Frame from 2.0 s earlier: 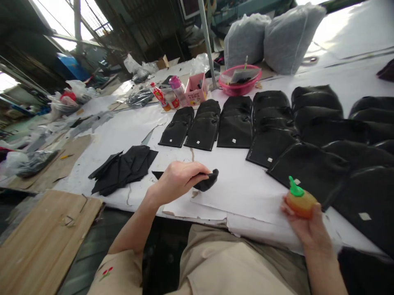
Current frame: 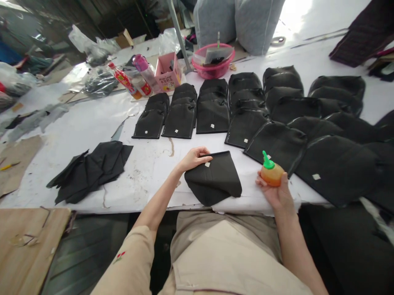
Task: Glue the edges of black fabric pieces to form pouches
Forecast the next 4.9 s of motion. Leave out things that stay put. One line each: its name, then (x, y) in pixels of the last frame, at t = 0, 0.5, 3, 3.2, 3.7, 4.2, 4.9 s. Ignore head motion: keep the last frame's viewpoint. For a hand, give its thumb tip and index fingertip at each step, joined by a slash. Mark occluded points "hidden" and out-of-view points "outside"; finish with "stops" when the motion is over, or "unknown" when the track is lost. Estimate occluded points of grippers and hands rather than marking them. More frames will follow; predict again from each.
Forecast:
glue bottle with green nozzle: (272, 174) (272, 174) (235, 160) (254, 161) (253, 163) (246, 155) (243, 155)
left hand: (212, 158)/(207, 157) (216, 161)/(211, 162) (215, 175)/(217, 170) (221, 173)/(222, 166) (227, 177)/(221, 160) stops
right hand: (285, 172)/(266, 169) (287, 173)/(268, 168) (241, 159)/(236, 157) (259, 161)/(255, 158) (247, 166)/(261, 155) (238, 159)/(251, 147) (235, 158)/(247, 145)

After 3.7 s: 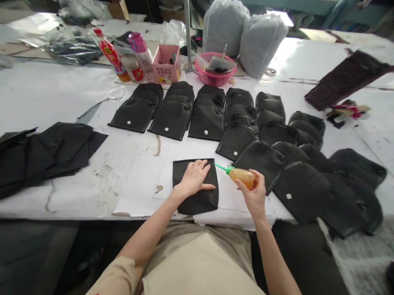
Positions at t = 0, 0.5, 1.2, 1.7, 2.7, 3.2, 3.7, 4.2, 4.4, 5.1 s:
glue bottle with green nozzle: (242, 177) (236, 169) (234, 168) (237, 175) (244, 199) (246, 209) (249, 219) (249, 227) (249, 222) (255, 219)
right hand: (236, 179)/(249, 171) (229, 171)/(242, 161) (226, 169)/(238, 158) (228, 177)/(241, 166) (235, 200)/(250, 188) (238, 212)/(253, 199) (240, 222)/(255, 209) (241, 231)/(255, 215) (243, 226)/(255, 212) (249, 224)/(260, 208)

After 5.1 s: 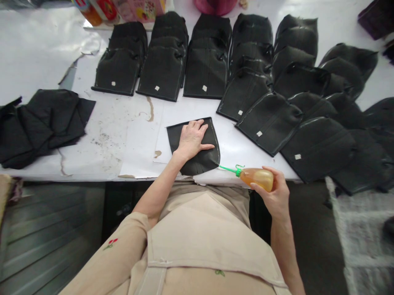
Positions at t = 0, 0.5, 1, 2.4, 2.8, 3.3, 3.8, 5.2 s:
glue bottle with green nozzle: (256, 179) (257, 177) (253, 182) (250, 182) (245, 184) (239, 185) (233, 186) (267, 182)
black fabric piece: (195, 147) (195, 143) (196, 143) (196, 143) (197, 142) (198, 140) (196, 140) (202, 139)
left hand: (212, 144)/(207, 126) (214, 154)/(214, 136) (217, 154)/(214, 141) (218, 154)/(215, 141) (219, 152)/(216, 139) (219, 149)/(217, 136) (204, 159)/(206, 141) (215, 154)/(211, 135)
right hand: (249, 183)/(263, 169) (254, 178)/(262, 170) (244, 183)/(263, 174) (238, 185)/(261, 177) (234, 187)/(254, 177) (229, 189)/(249, 178) (224, 190)/(242, 177) (275, 183)/(264, 175)

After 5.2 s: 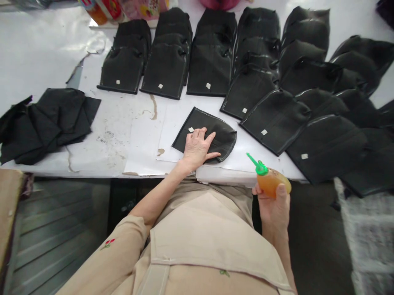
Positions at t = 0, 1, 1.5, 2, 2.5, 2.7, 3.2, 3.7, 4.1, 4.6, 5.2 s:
glue bottle with green nozzle: (272, 182) (264, 185) (265, 184) (267, 186) (260, 192) (257, 191) (260, 192) (261, 193) (259, 193) (261, 195) (249, 193)
black fabric piece: (205, 137) (209, 138) (210, 139) (210, 141) (210, 141) stops
left hand: (218, 153)/(214, 134) (218, 157)/(217, 139) (220, 167)/(220, 151) (224, 169)/(223, 151) (225, 168)/(223, 149) (226, 168)/(223, 149) (226, 168)/(222, 148) (222, 167)/(222, 148) (222, 163)/(223, 148) (222, 163)/(223, 148) (223, 160)/(223, 147)
right hand: (280, 183)/(269, 175) (258, 185)/(273, 179) (258, 184)/(273, 178) (260, 186)/(275, 180) (249, 193)/(272, 184) (244, 193)/(267, 185) (245, 194)/(273, 188) (246, 194)/(272, 188) (245, 194)/(272, 188) (246, 195)/(273, 190) (237, 195)/(260, 186)

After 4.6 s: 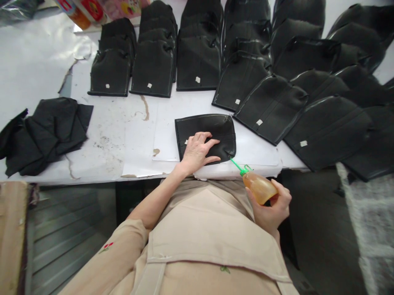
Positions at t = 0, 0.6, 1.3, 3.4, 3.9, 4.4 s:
glue bottle with green nozzle: (259, 187) (246, 186) (236, 184) hidden hidden (286, 146)
black fabric piece: (206, 139) (205, 139) (205, 139) (203, 139) (166, 143) (129, 61)
left hand: (218, 158)/(218, 142) (218, 154)/(218, 142) (205, 143)/(208, 141) (176, 136)/(172, 143) (146, 139)/(149, 130) (120, 77)/(109, 67)
right hand: (244, 188)/(271, 181) (235, 188)/(257, 178) (226, 187)/(246, 175) unknown

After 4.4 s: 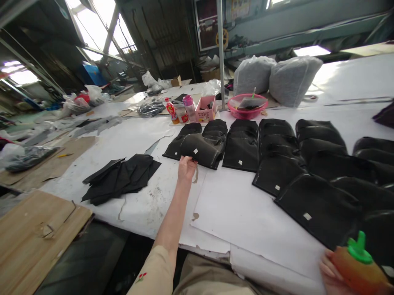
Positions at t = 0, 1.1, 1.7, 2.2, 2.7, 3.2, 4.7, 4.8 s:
glue bottle with green nozzle: (358, 267) hidden hidden hidden (341, 260) (337, 260) (343, 264) (342, 265)
black fabric piece: (202, 151) (204, 158) stops
black fabric piece: hidden hidden (134, 170) (133, 170) (211, 224) (214, 219) (231, 229) (235, 229)
left hand: (193, 157)/(190, 152) (191, 173)/(187, 173) (151, 170)/(148, 169) (141, 181)/(143, 174) (232, 208)/(229, 199) (220, 258)/(222, 227) (207, 259)/(218, 242) (213, 256)/(222, 248)

